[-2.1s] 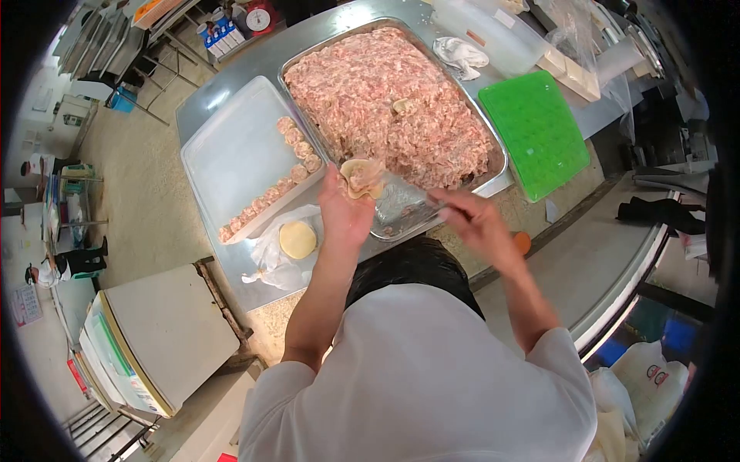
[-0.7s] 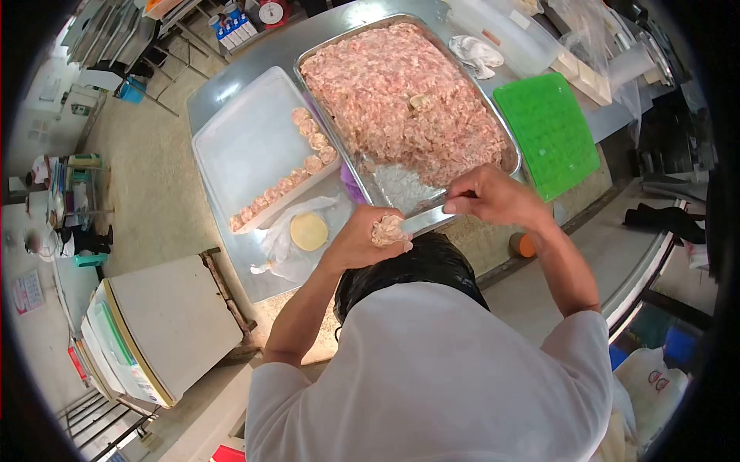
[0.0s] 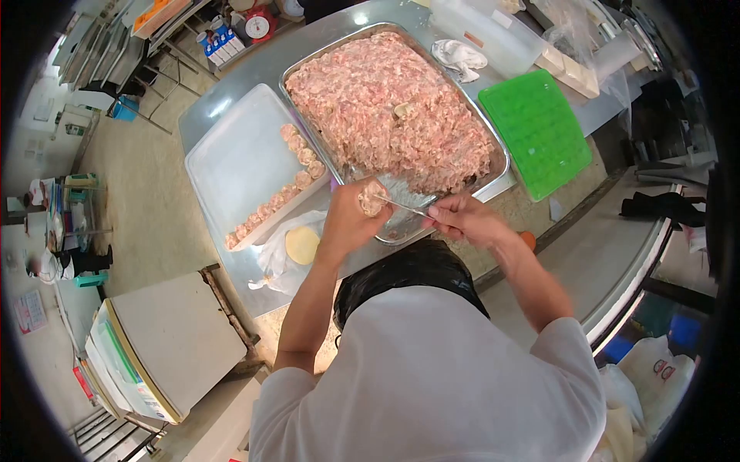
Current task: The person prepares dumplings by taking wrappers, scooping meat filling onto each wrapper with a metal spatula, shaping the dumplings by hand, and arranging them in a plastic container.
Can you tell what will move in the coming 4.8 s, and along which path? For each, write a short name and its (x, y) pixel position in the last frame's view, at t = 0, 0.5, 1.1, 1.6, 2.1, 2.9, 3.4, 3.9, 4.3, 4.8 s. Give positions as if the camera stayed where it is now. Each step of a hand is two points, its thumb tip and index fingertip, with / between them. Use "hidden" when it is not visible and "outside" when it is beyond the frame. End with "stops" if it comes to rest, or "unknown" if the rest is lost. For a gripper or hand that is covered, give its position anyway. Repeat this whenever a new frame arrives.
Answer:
metal spatula: (409, 209) (435, 170) (457, 150) (466, 163) (447, 179) (454, 167) (433, 203) (421, 214) (405, 223) (410, 216)
dumpling wrapper with meat filling: (371, 199) (376, 179) (366, 215) (353, 228) (354, 223) (359, 226) (372, 222) (372, 232) (368, 238) (360, 233)
left hand: (396, 208)/(384, 197) (398, 190)/(385, 177) (395, 228)/(378, 210) (380, 230)/(369, 228) (380, 228)/(371, 222) (388, 230)/(375, 222) (399, 243)/(385, 205) (404, 242)/(391, 227) (396, 246)/(386, 229) (396, 240)/(386, 225)
right hand: (428, 212)/(426, 227) (456, 173)/(466, 171) (476, 165)/(479, 164) (487, 170)/(489, 171) (467, 182)/(473, 194) (468, 173)/(471, 175) (460, 202)/(463, 205) (443, 210)/(452, 208) (429, 213)/(437, 212) (433, 207)/(447, 208)

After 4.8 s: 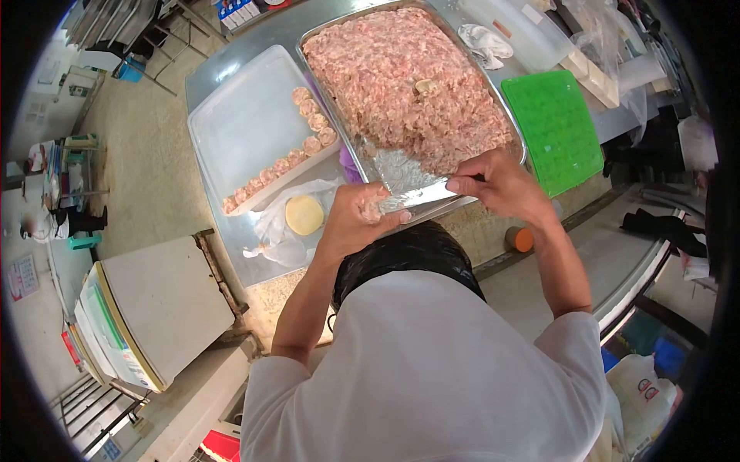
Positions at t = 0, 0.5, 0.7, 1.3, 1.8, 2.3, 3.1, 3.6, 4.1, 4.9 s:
metal spatula: (425, 195) (414, 200) (439, 177) (428, 173) (417, 184) (410, 195) (407, 187) (419, 199) (416, 215) (387, 200)
dumpling wrapper with meat filling: (371, 207) (375, 211) (369, 199) (353, 176) (362, 192) (365, 207) (351, 187) (274, 81) (291, 80) (296, 83)
left hand: (408, 218)/(399, 201) (407, 222)/(393, 207) (402, 217)/(388, 193) (379, 197)/(371, 173) (393, 206)/(376, 193) (395, 214)/(382, 202) (380, 201)/(377, 176) (281, 92)/(278, 68) (290, 90)/(294, 73) (312, 215)/(306, 213)
right hand: (451, 188)/(464, 191) (442, 191)/(457, 194) (458, 175)/(472, 184) (448, 168)/(462, 182) (443, 175)/(456, 181) (438, 187)/(450, 190) (438, 179)/(453, 190) (439, 198)/(449, 215) (438, 217)/(443, 232) (407, 217)/(406, 218)

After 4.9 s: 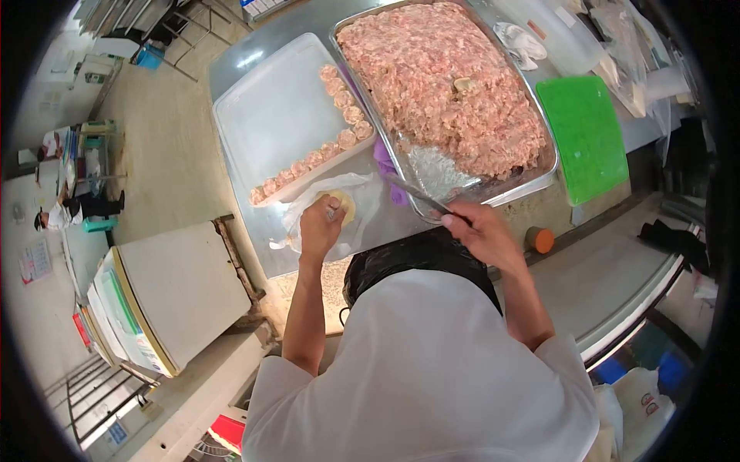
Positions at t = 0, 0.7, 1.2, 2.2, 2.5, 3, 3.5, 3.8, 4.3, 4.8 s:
metal spatula: (425, 200) (504, 112) (519, 97) (466, 138) (547, 121) (521, 140) (530, 145) (523, 157) (511, 161) (458, 185)
dumpling wrapper with meat filling: (340, 208) (298, 204) (376, 203) (449, 123) (399, 141) (411, 151) (412, 166) (427, 162) (424, 163) (438, 157)
left hand: (344, 209)/(337, 207) (267, 198)/(280, 184) (355, 191)/(363, 170) (408, 107)/(425, 96) (357, 127)/(375, 117) (367, 139)/(385, 128) (370, 146)/(395, 137) (385, 141)/(410, 134) (383, 143)/(408, 135) (391, 133)/(421, 121)
right hand: (445, 219)/(442, 219) (529, 144)/(520, 130) (537, 114)/(528, 105) (493, 170)/(483, 150) (560, 143)/(551, 127) (536, 156)/(528, 142) (546, 168)/(539, 157) (540, 179)/(535, 172) (521, 173)/(513, 177) (478, 208)/(471, 188)

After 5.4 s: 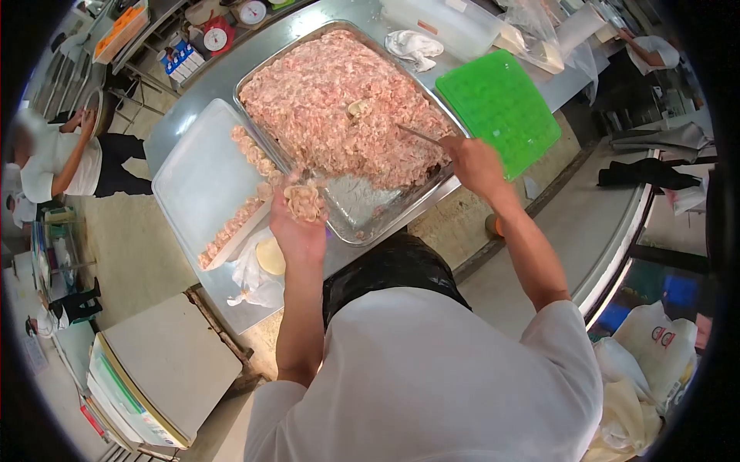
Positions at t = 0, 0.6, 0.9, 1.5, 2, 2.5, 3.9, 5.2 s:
metal spatula: (428, 139) (416, 161) (416, 161) (420, 163) (366, 209) (354, 214) (377, 235) (364, 230)
dumpling wrapper with meat filling: (304, 201) (307, 202) (311, 200) (307, 200) (313, 197) (315, 205) (336, 252) (324, 250)
left hand: (276, 190)/(295, 174) (279, 195)/(299, 176) (282, 194)/(301, 176) (278, 196)/(297, 178) (284, 187)/(303, 175) (287, 195)/(302, 186) (368, 261)/(355, 244) (358, 254)/(343, 237)
right hand: (454, 153)/(446, 147) (439, 170)/(433, 170) (436, 169)/(435, 168) (445, 174)/(447, 183) (391, 217)/(379, 201) (388, 221)/(376, 206) (401, 221)/(419, 217) (386, 214)/(405, 213)

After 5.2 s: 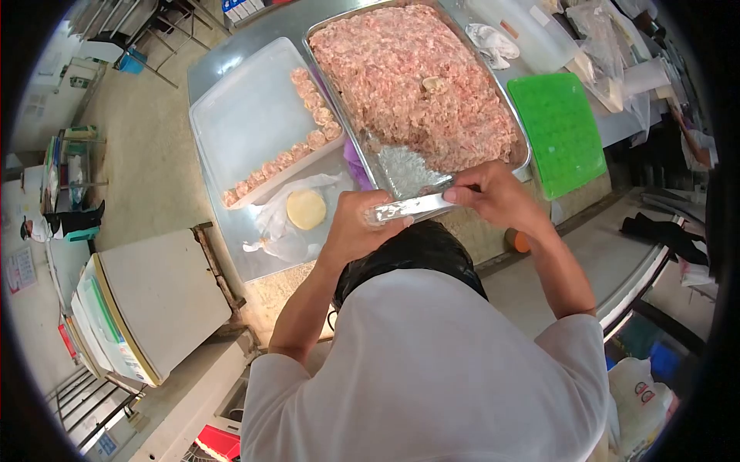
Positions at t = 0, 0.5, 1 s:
metal spatula: (421, 204) (426, 194) (409, 195)
right hand: (449, 195)/(465, 199) (453, 186)/(469, 190) (435, 183)/(452, 188)

